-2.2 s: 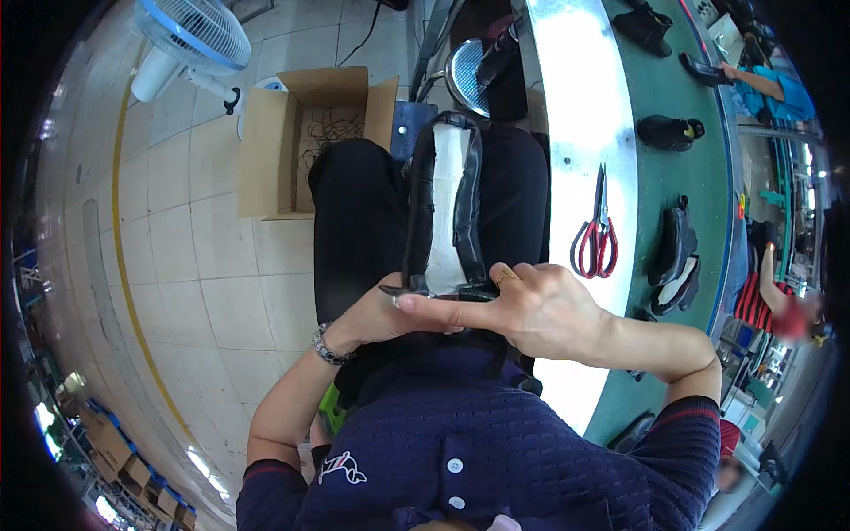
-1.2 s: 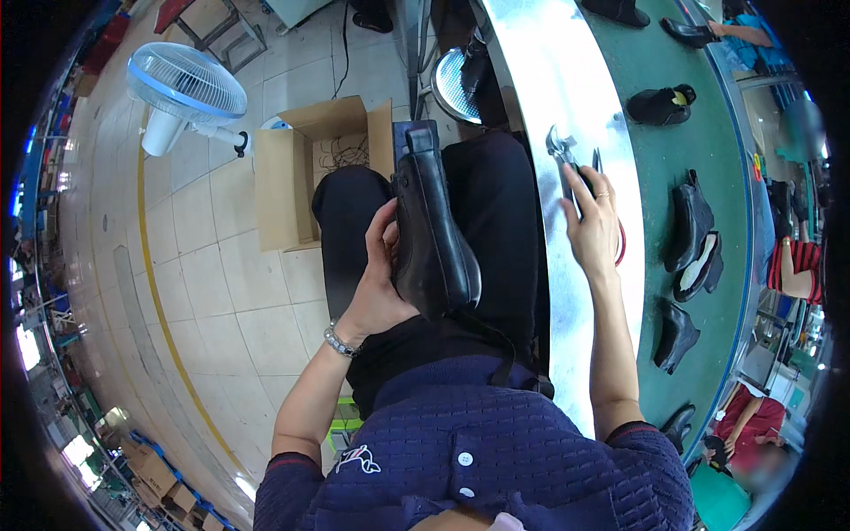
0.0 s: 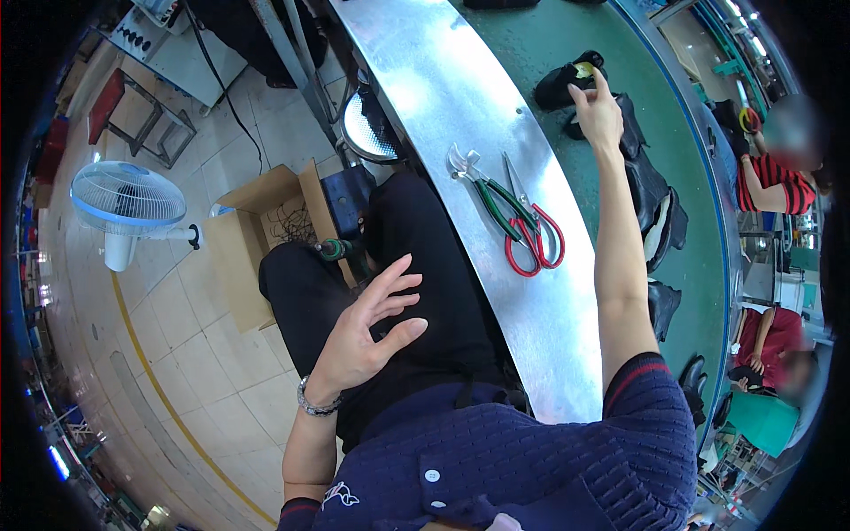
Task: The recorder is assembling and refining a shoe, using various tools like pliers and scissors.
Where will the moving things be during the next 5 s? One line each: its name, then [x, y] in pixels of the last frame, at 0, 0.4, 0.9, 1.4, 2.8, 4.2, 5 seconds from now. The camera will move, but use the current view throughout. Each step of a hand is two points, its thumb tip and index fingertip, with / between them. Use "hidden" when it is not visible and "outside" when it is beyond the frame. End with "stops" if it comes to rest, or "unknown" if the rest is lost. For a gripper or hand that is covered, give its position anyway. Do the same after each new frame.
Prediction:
black leather ankle boot: [564, 82] [592, 103] [393, 298] [317, 307] [343, 308] [356, 296] [388, 259]
green-handled pliers: [489, 194] [489, 194] [484, 190] [481, 186] [339, 275] [260, 248] [471, 130]
thin black string: hidden hidden hidden [309, 351] [294, 277] [294, 277] hidden
left hand: [422, 330]/[403, 257] [405, 335]/[391, 273] [404, 356]/[361, 262] [331, 366]/[322, 322] [304, 230]/[316, 203] [316, 236]/[315, 197] [327, 208]/[324, 170]
right hand: [574, 90]/[591, 78] [644, 77]/[643, 91] [421, 193]/[410, 195] [494, 207]/[501, 173] [368, 283]/[357, 230] [350, 234]/[287, 200] [484, 129]/[490, 96]

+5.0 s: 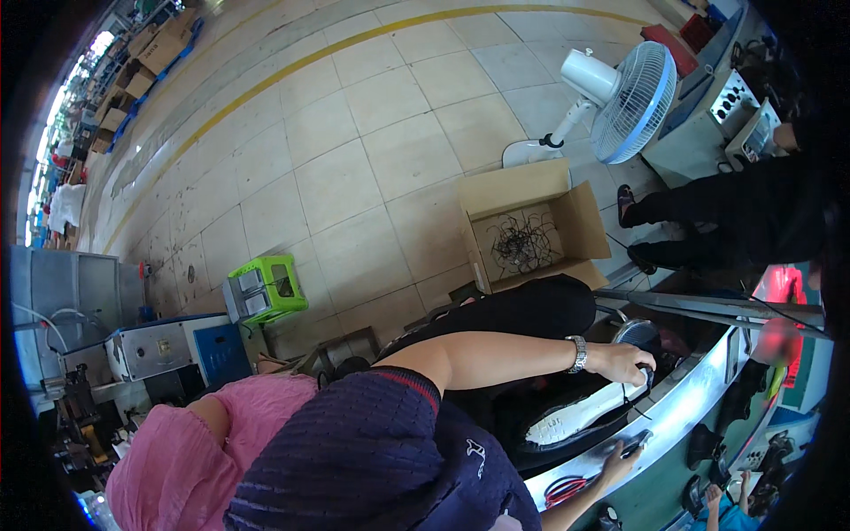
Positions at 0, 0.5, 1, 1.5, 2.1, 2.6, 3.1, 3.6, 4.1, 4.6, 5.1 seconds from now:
black leather ankle boot: [584, 414] [575, 417] [569, 424] [586, 398] [595, 407] [615, 413] [615, 413] [616, 421] [632, 425] [630, 413] [633, 415]
green-handled pliers: [634, 445] [615, 445] [615, 445] [615, 445] [615, 445] [615, 445] [615, 445] [626, 449] [612, 478] [620, 461] [630, 460]
red-handled scissors: [568, 489] [572, 484] [591, 487] [620, 452] [612, 453] [593, 489] [595, 482] stops
thin black string: hidden hidden hidden hidden [632, 391] [717, 367] hidden hidden hidden hidden hidden
left hand: [637, 385]/[649, 369] [628, 394]/[648, 380] [635, 400]/[625, 396] [624, 378]/[630, 375] [630, 378]/[628, 376] [706, 349]/[696, 331] [581, 297]/[591, 262] [613, 464]/[612, 447] [637, 436]/[637, 424] [652, 422]/[643, 408] [651, 412]/[651, 414]
right hand: [623, 443]/[642, 444] [573, 486]/[578, 496] [582, 480]/[585, 459] [598, 498]/[538, 465] [558, 455]/[525, 468] [560, 489]/[564, 496] [598, 468]/[608, 471] [626, 464]/[624, 454] [597, 483]/[611, 462] [616, 458]/[624, 443] [618, 466]/[633, 451]

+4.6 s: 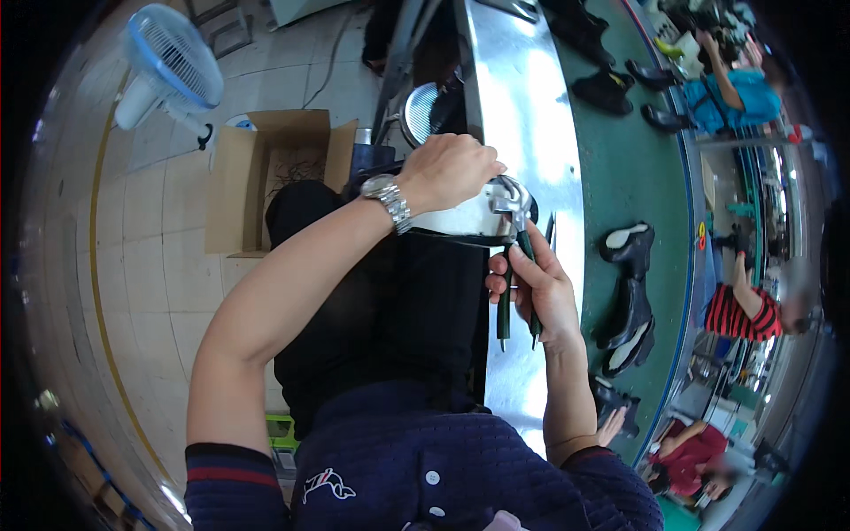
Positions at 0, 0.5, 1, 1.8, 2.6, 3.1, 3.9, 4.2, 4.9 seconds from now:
black leather ankle boot: [452, 212] [462, 205] [435, 203] [450, 209] [438, 197] [436, 195] [432, 194] [427, 191] [431, 183]
green-handled pliers: [517, 252] [522, 238] [530, 224] [523, 230] [528, 199] [518, 198] [512, 175] [494, 179] [432, 176]
left hand: [502, 169]/[479, 172] [491, 164]/[496, 162] [459, 228]/[474, 164] [448, 232]/[472, 194] [452, 221]/[466, 186] [453, 218]/[469, 182] [452, 219]/[464, 197] [407, 202]/[423, 161] [400, 225]/[392, 140]
right hand: [515, 249]/[511, 218] [531, 248]/[532, 208] [538, 246]/[534, 200] [531, 268]/[533, 216] [527, 228]/[537, 177] [514, 227]/[531, 172] [502, 226]/[524, 159] [492, 228]/[503, 156] [446, 218]/[465, 149]

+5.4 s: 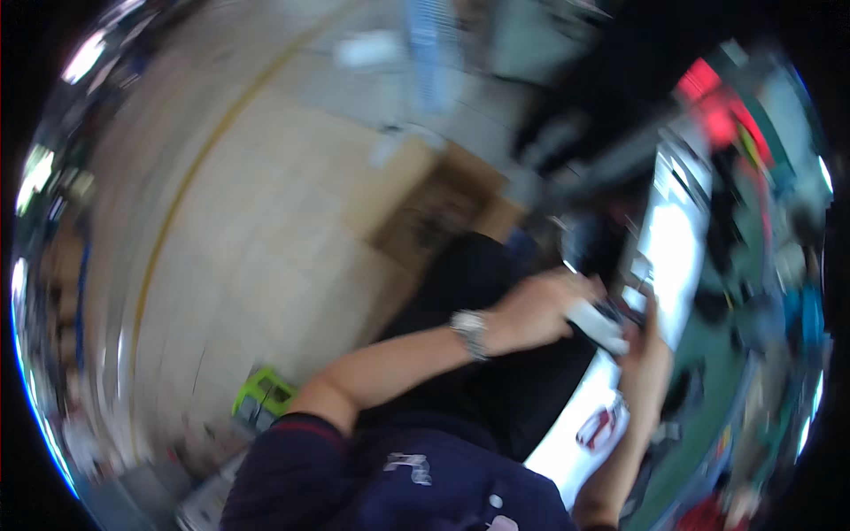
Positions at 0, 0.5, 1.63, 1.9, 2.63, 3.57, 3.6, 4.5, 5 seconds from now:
black leather ankle boot: [594, 319] [551, 335] [543, 337] [549, 340] [539, 346] [547, 333] stops
green-handled pliers: [637, 295] [614, 354] [568, 351] [561, 360] [588, 290] [565, 327] [567, 327] [519, 354] [531, 346]
left hand: [564, 329]/[593, 289] [554, 351]/[546, 284] [534, 350]/[530, 314] [541, 306]/[551, 295] [557, 327]/[557, 286] [529, 316]/[544, 301] [530, 318]/[543, 300] [526, 381]/[539, 296] [528, 387]/[543, 300]
right hand: [626, 330]/[643, 295] [602, 357]/[611, 331] [575, 379]/[565, 329] [563, 388]/[559, 340] [600, 324]/[595, 271] [571, 351]/[564, 299] [572, 351]/[566, 299] [551, 383]/[533, 331] [556, 372]/[535, 319]

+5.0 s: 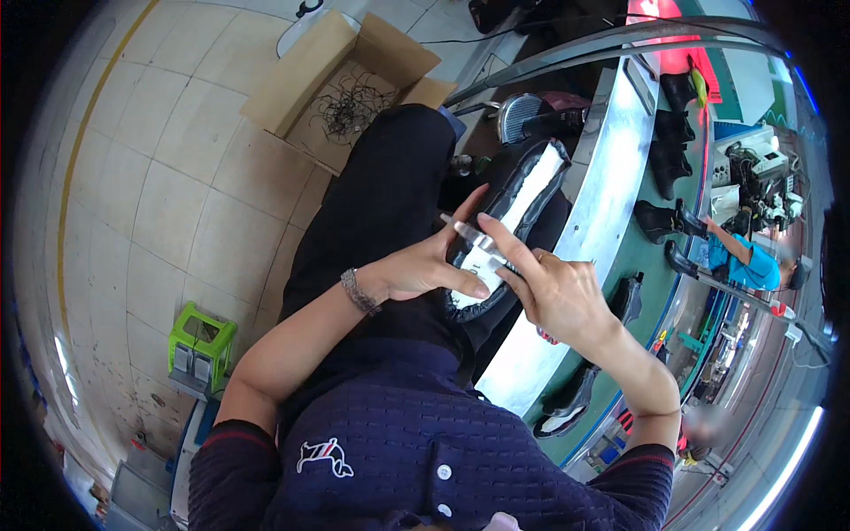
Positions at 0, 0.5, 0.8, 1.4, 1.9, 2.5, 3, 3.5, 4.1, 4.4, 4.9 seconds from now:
black leather ankle boot: [505, 228] [508, 229] [508, 227] [516, 226] [503, 217] [613, 301] [649, 280] [643, 273] stops
black leather ankle boot: [656, 220] [656, 220] [656, 220] [656, 220] [656, 220] [656, 220] [656, 220] [654, 226] [629, 249] [519, 195] [466, 185]
green-handled pliers: [491, 252] [516, 274] [518, 258] [562, 263] [583, 254] [583, 254] [583, 254] [583, 254] [583, 254] [585, 246] [589, 231]
left hand: [482, 297]/[485, 193] [480, 294]/[482, 189] [484, 294]/[482, 200] [537, 245]/[510, 172] [476, 285]/[485, 161] [564, 279]/[561, 197] [545, 263]/[548, 235] [524, 243]/[526, 220] [550, 275]/[599, 187] [478, 269]/[506, 160] [470, 177]/[452, 165]
right hand: [516, 279]/[496, 218] [516, 284]/[500, 227] [519, 278]/[521, 213] [546, 276]/[577, 258] [525, 274]/[550, 248] [579, 328]/[580, 317] [634, 266]/[647, 272] [649, 211]/[653, 217] [702, 235]/[682, 257] [603, 202]/[604, 196] [571, 245]/[575, 236]

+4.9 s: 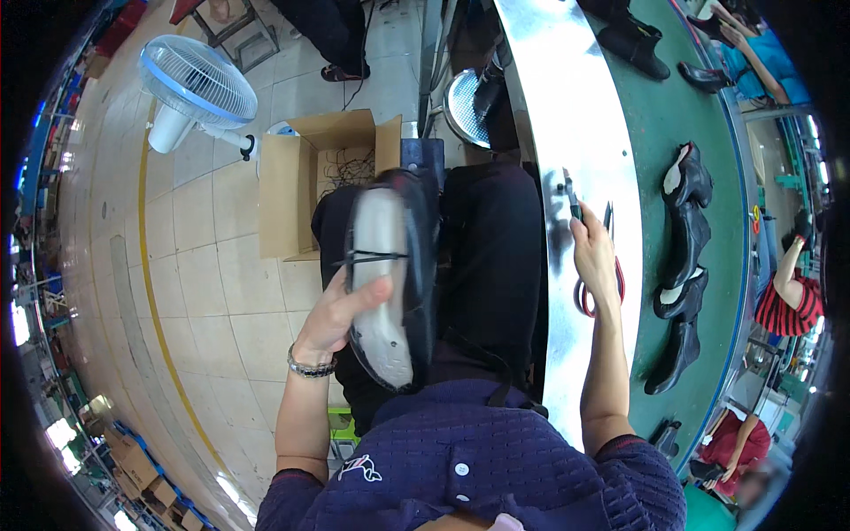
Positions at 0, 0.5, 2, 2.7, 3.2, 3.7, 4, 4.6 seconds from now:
black leather ankle boot: [390, 281] [434, 267] [450, 270] [438, 267] [433, 261] [423, 260] [423, 260] [421, 253]
green-handled pliers: [574, 206] [482, 244] [452, 188] [423, 169] [559, 153] [565, 195] stops
red-handled scissors: [604, 272] [604, 272] [604, 272] [604, 272] [604, 272] [603, 264] [599, 272] [471, 310]
left hand: [380, 281]/[386, 256] [412, 217]/[396, 177] [422, 184]/[430, 160] [414, 191]/[417, 153] [400, 190]/[398, 163] [241, 470]/[293, 463] unknown
right hand: [575, 222]/[580, 204] [495, 269]/[480, 213] [483, 218]/[453, 153] [475, 212]/[431, 143] [546, 183]/[564, 138] [594, 292]/[613, 281] [586, 297]/[592, 279] [480, 312]/[466, 349]

